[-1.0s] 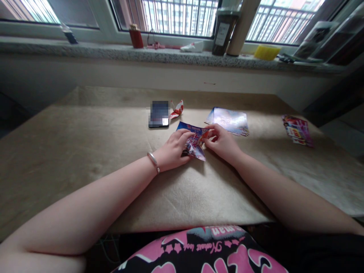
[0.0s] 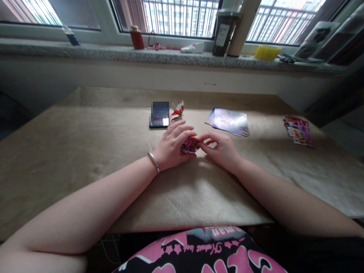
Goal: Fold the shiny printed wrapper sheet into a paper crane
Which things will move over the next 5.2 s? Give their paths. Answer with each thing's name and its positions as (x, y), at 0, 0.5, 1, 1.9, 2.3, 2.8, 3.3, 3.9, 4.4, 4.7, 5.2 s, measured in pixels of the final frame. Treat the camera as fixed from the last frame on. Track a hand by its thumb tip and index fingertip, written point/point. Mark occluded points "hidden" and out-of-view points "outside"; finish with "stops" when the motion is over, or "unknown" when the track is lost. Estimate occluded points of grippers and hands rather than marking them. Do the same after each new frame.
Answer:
shiny printed wrapper sheet: (191, 144) (186, 140) (191, 140) (196, 136) (197, 135) (196, 134) (196, 135) (196, 138) stops
left hand: (195, 155)/(197, 136) (194, 144)/(190, 138) (194, 144)/(196, 137) (194, 143)/(194, 140) (193, 142)/(194, 141) (192, 140)/(192, 138) (191, 140)/(191, 140) (194, 143)/(192, 144) (194, 144)/(191, 145) (195, 146)/(192, 147) (195, 147)/(194, 149)

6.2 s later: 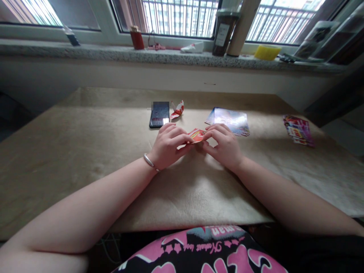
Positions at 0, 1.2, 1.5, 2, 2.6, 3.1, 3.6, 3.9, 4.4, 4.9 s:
left hand: (192, 144)/(193, 143) (188, 140)/(191, 140) (187, 139)/(192, 136) (187, 140)/(188, 138) (196, 156)/(198, 150) (195, 165)/(206, 159) (194, 164)/(207, 157) (194, 164)/(207, 158) (195, 164)/(206, 158) (195, 162)/(204, 155)
right hand: (204, 141)/(203, 142) (204, 139)/(202, 132) (204, 140)/(201, 131) (207, 146)/(203, 146) (206, 146)/(204, 146) (208, 143)/(205, 141) (209, 139)/(206, 136) (208, 137)/(205, 136) (208, 135)/(209, 130) (206, 135)/(210, 131)

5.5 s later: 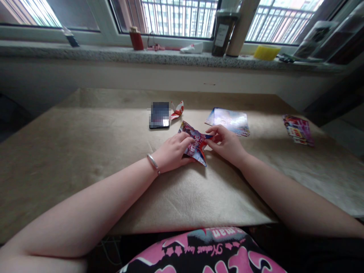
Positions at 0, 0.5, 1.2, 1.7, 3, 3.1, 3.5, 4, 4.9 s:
left hand: (195, 160)/(196, 143) (196, 159)/(198, 128) (194, 158)/(201, 129) (196, 148)/(195, 124) (194, 142)/(194, 139) (194, 141)/(194, 139) (197, 145)/(195, 143) (195, 145)/(192, 145) (195, 147)/(192, 149)
right hand: (205, 141)/(207, 135) (203, 144)/(203, 138) (201, 146)/(202, 140) (201, 147)/(199, 139) (205, 141)/(203, 140) (204, 142)/(202, 141) (203, 143)/(200, 144) (201, 145)/(200, 146) (201, 148)/(197, 149)

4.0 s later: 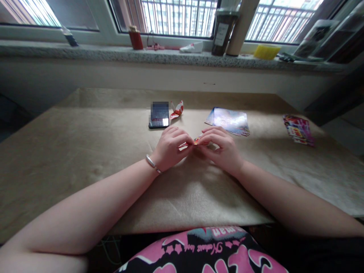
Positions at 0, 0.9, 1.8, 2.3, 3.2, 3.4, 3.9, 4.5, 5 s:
shiny printed wrapper sheet: (196, 141) (196, 143) (196, 141) (196, 140) (196, 137) (194, 135) (191, 133) (191, 133) (194, 135)
left hand: (195, 145)/(192, 146) (194, 148)/(192, 150) (192, 146)/(189, 150) (191, 145)/(189, 148) (185, 139)/(186, 140) (185, 138)/(187, 135) (184, 135)/(181, 134) (183, 137)/(180, 119) (184, 145)/(178, 112)
right hand: (200, 145)/(199, 147) (201, 149)/(197, 149) (203, 145)/(200, 145) (204, 143)/(201, 145) (205, 140)/(206, 139) (205, 140)/(205, 139) (204, 142)/(204, 141) (206, 139)/(210, 127) (206, 140)/(208, 124)

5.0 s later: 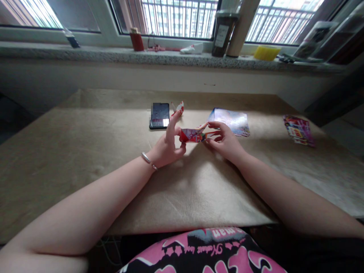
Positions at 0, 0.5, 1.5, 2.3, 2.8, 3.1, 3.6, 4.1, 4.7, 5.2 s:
shiny printed wrapper sheet: (195, 136) (194, 140) (194, 142) (191, 141) (192, 141) (192, 140) (191, 142) (193, 141) stops
left hand: (184, 146)/(179, 112) (185, 151)/(194, 139) (190, 144)/(190, 138) (182, 132)/(187, 134) (183, 135)/(188, 137) (183, 135)/(187, 136) (184, 136)/(188, 135) (189, 144)/(190, 136) (189, 148)/(191, 139) (188, 147)/(192, 139)
right hand: (207, 140)/(208, 125) (206, 139)/(205, 135) (201, 141)/(207, 139) (200, 143)/(201, 133) (200, 145)/(200, 133) (200, 145)/(201, 132) (200, 145)/(198, 135) (200, 144)/(201, 138) (201, 145)/(202, 141) (202, 147)/(201, 139)

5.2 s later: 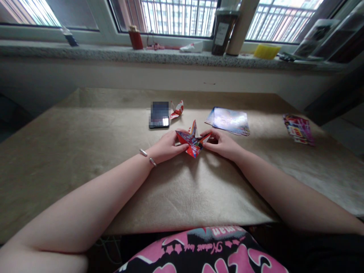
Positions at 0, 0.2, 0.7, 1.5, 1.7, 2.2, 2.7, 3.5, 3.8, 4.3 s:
shiny printed wrapper sheet: (193, 142) (193, 143) (193, 142) (192, 136) (192, 133) (193, 132) (194, 129) (194, 131) (193, 132) (192, 134)
left hand: (187, 146)/(192, 137) (184, 148)/(192, 137) (192, 155)/(194, 136) (190, 142)/(190, 134) (183, 137)/(187, 127) (188, 132)/(189, 129) (189, 134)/(189, 129) (190, 136)/(191, 129) (190, 136)/(190, 133) (191, 138)/(192, 136)
right hand: (202, 145)/(201, 137) (205, 146)/(200, 138) (204, 143)/(200, 138) (202, 139)/(197, 133) (203, 136)/(201, 131) (202, 134)/(204, 130) (203, 132)/(204, 130) (204, 129)/(205, 131) (202, 131)/(202, 134) (197, 134)/(199, 137)

